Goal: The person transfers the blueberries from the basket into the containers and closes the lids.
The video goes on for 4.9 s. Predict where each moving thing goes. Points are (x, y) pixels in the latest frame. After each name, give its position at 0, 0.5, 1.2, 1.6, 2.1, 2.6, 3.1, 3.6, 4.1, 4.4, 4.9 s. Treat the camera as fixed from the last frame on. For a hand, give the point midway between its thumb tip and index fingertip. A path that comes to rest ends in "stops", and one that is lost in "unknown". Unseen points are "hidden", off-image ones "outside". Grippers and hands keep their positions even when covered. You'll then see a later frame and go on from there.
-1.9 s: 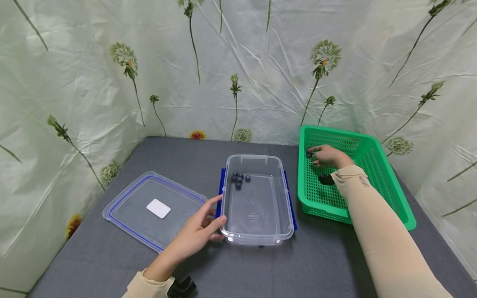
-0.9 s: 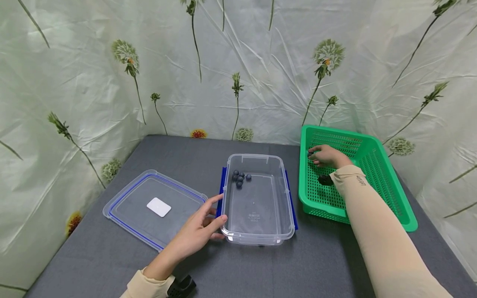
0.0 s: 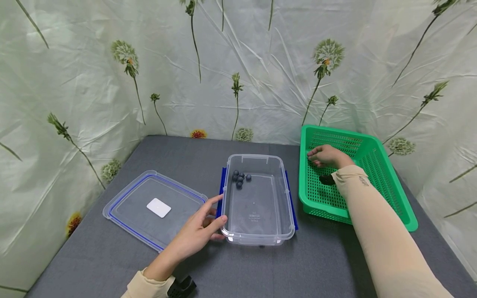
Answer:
blueberry: (309, 156) (309, 152) (308, 147) (302, 150) (285, 159) (274, 164) (262, 170) (253, 173) stops
right hand: (308, 157) (308, 152) (306, 147) (301, 149) (285, 160) (273, 163) (263, 163) (263, 161) (273, 152) (280, 149) (297, 140)

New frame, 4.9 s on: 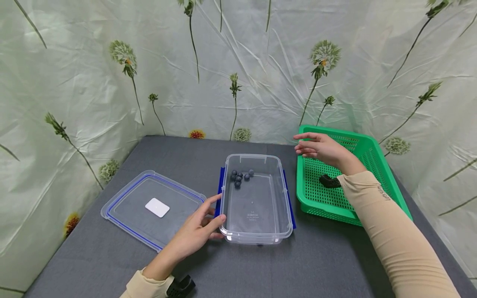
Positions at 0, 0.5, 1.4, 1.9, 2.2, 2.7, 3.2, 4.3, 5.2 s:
blueberry: (314, 156) (314, 156) (314, 156) (314, 156) (314, 156) (315, 155) (315, 157) (311, 150) (291, 152)
right hand: (295, 140) (311, 140) (314, 152) (312, 154) (312, 155) (315, 158) (313, 158) (310, 150) (291, 152)

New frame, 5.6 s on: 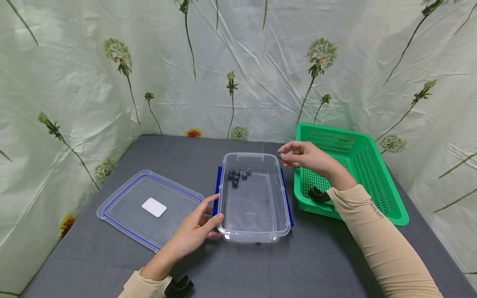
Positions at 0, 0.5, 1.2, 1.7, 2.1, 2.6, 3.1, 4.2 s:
blueberry: (282, 155) (269, 157) (255, 165) (248, 177) stops
right hand: (279, 155) (265, 158) (253, 163) (253, 162) (259, 156) (269, 150) (278, 146) (309, 142)

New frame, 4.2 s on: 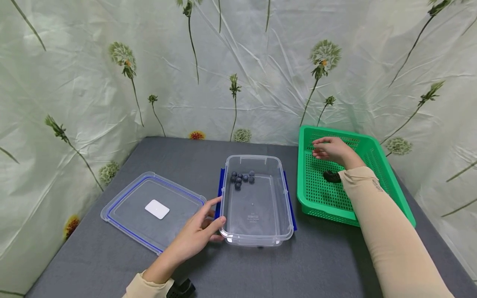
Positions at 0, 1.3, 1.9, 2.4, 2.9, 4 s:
blueberry: (314, 153) (314, 153) (307, 159) (306, 159) (306, 159) (308, 149)
right hand: (313, 144) (316, 152) (312, 158) (304, 158) (305, 159) (305, 148)

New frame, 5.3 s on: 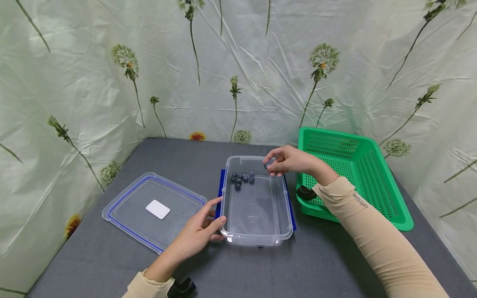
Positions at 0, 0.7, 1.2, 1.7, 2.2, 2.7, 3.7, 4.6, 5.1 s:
blueberry: (266, 166) (254, 179) (270, 200) stops
clear plastic lid with blue seal: (157, 210) (157, 210) (157, 210) (157, 210) (157, 210) (157, 210) (157, 210) (155, 212) (149, 202)
left hand: (223, 210) (223, 210) (222, 209) (216, 206) (190, 199) (156, 195) (122, 212) (114, 221) (110, 211)
right hand: (265, 167) (252, 178) (251, 175) (242, 175) (222, 174) (194, 176) (173, 184) (172, 194) (169, 179)

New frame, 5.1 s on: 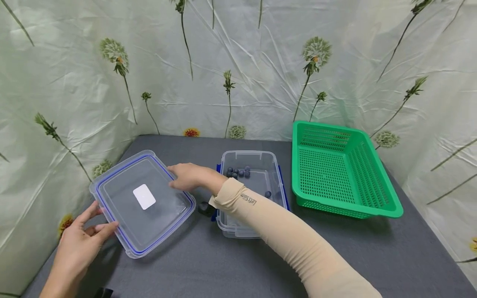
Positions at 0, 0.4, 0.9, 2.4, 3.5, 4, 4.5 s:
clear plastic lid with blue seal: (144, 199) (153, 189) (202, 187) (258, 185) (258, 160) (255, 150) (257, 154)
left hand: (104, 210) (111, 198) (156, 185) (212, 168) (214, 164) (210, 151) (218, 157)
right hand: (164, 175) (180, 161) (233, 166) (296, 168) (286, 172) (287, 163) (291, 157)

